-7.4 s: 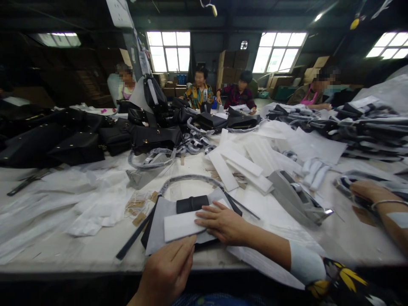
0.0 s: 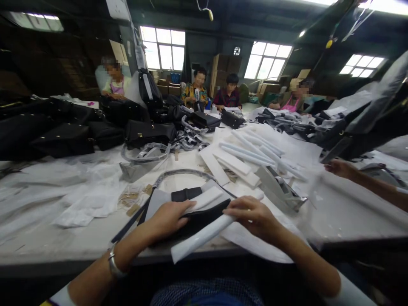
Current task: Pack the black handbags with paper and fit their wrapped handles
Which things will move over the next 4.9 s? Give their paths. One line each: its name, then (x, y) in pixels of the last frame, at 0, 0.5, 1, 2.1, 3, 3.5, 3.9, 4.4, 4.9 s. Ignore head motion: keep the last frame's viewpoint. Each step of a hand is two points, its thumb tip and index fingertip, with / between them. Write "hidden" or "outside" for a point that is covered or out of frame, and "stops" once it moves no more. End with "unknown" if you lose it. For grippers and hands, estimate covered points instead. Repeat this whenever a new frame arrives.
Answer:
black handbag with paper sheet and wrapped handles: (185, 208) (182, 206) (182, 206) (176, 209) (170, 205) (172, 200) stops
flat white foam strip: (193, 205) (192, 203) (190, 205) (189, 208) (182, 205) (179, 199) stops
white foam tube: (205, 235) (207, 216) (180, 232) (170, 236) (161, 243) (167, 229) stops
translucent plastic strip: hidden hidden hidden hidden (244, 228) (233, 219) (232, 207) (211, 229) (190, 243)
left hand: (186, 219)/(195, 203) (190, 229)/(194, 203) (191, 226)/(196, 207) (199, 222)/(206, 209) (196, 225)/(201, 205) (188, 215)/(195, 196) (186, 212)/(192, 193) stops
right hand: (235, 212)/(224, 210) (198, 223)/(192, 219) (225, 215)/(220, 217) (220, 238)/(217, 238) (208, 247)/(208, 232) (231, 208)/(230, 210) (242, 193)/(241, 194) (224, 212)/(221, 203) (199, 230)/(194, 211)

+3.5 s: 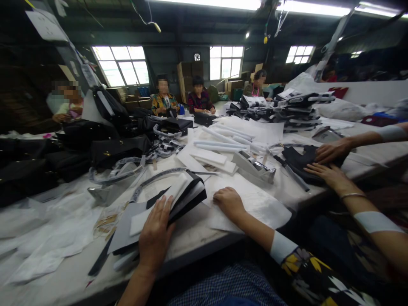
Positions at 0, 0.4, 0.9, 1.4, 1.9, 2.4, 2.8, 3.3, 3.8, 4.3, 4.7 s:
black handbag with paper sheet and wrapped handles: (159, 211) (158, 209) (156, 208) (157, 209) (164, 211) (164, 212) (164, 215) (162, 208) (160, 199) (162, 204) (164, 210)
flat white foam strip: (159, 206) (157, 204) (156, 204) (157, 204) (166, 205) (169, 213) (168, 215) (165, 205) (162, 192) (165, 197) (168, 209)
white foam tube: (150, 240) (148, 239) (148, 237) (148, 238) (155, 240) (152, 244) (150, 248) (151, 234) (158, 203) (153, 222) (154, 236)
translucent plastic strip: (215, 207) (212, 196) (196, 225) (178, 245) (181, 239) (179, 184) (184, 183) (172, 181) (184, 239) (191, 250) (189, 260)
left hand: (170, 218)/(171, 196) (168, 216)/(168, 195) (166, 216)/(165, 194) (168, 215)/(167, 194) (170, 220)/(178, 200) (173, 226)/(183, 211) (172, 228)/(183, 213) (167, 224)/(179, 204) (168, 206)/(175, 185) (167, 217)/(176, 194) (170, 222)/(182, 208)
right hand: (213, 199)/(212, 201) (218, 181)/(218, 182) (205, 204)/(202, 197) (185, 229)/(177, 213) (190, 237)/(180, 232) (174, 185)/(176, 183) (174, 176)/(176, 173) (181, 235)/(177, 237) (168, 244)/(167, 242) (192, 285)/(190, 289) (186, 187)/(185, 186)

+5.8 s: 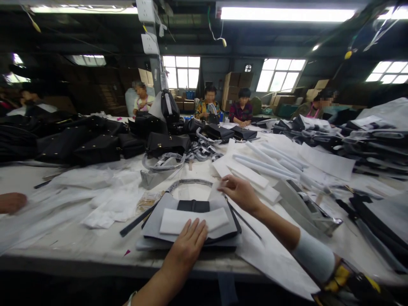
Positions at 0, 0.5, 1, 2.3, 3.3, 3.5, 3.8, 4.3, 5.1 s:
translucent plastic strip: (217, 194) (221, 244) (223, 246) (221, 243) (225, 259) (226, 269) (226, 279) (228, 274) (220, 230)
left hand: (200, 240)/(209, 228) (189, 244)/(209, 225) (206, 255)/(218, 227) (215, 242)/(221, 234) (214, 243)/(220, 234) (214, 243)/(220, 234) (215, 241)/(221, 234) (215, 243)/(222, 234) (212, 240)/(217, 234)
right hand: (218, 189)/(219, 185) (231, 250)/(219, 246) (233, 257)/(221, 251) (219, 232)/(217, 228) (232, 270)/(225, 241) (234, 285)/(222, 267) (234, 286)/(222, 281) (236, 275)/(223, 276) (215, 221)/(217, 219)

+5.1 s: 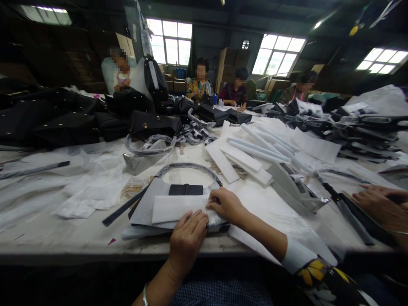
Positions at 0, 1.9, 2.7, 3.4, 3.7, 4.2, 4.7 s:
right hand: (208, 205)/(210, 203) (352, 212)/(346, 216) (351, 228)/(337, 222) (213, 207)/(214, 207) (209, 202)/(210, 201) (262, 188)/(255, 235) (402, 232)/(367, 227)

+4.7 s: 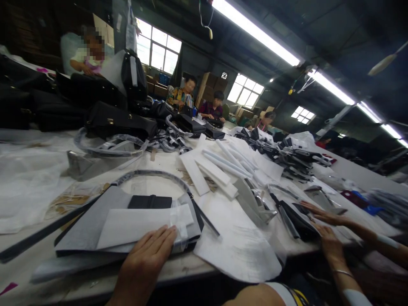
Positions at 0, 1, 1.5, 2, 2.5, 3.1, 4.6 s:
translucent plastic strip: (180, 228) (180, 228) (178, 228) (181, 232) (182, 232) (183, 231) (201, 233)

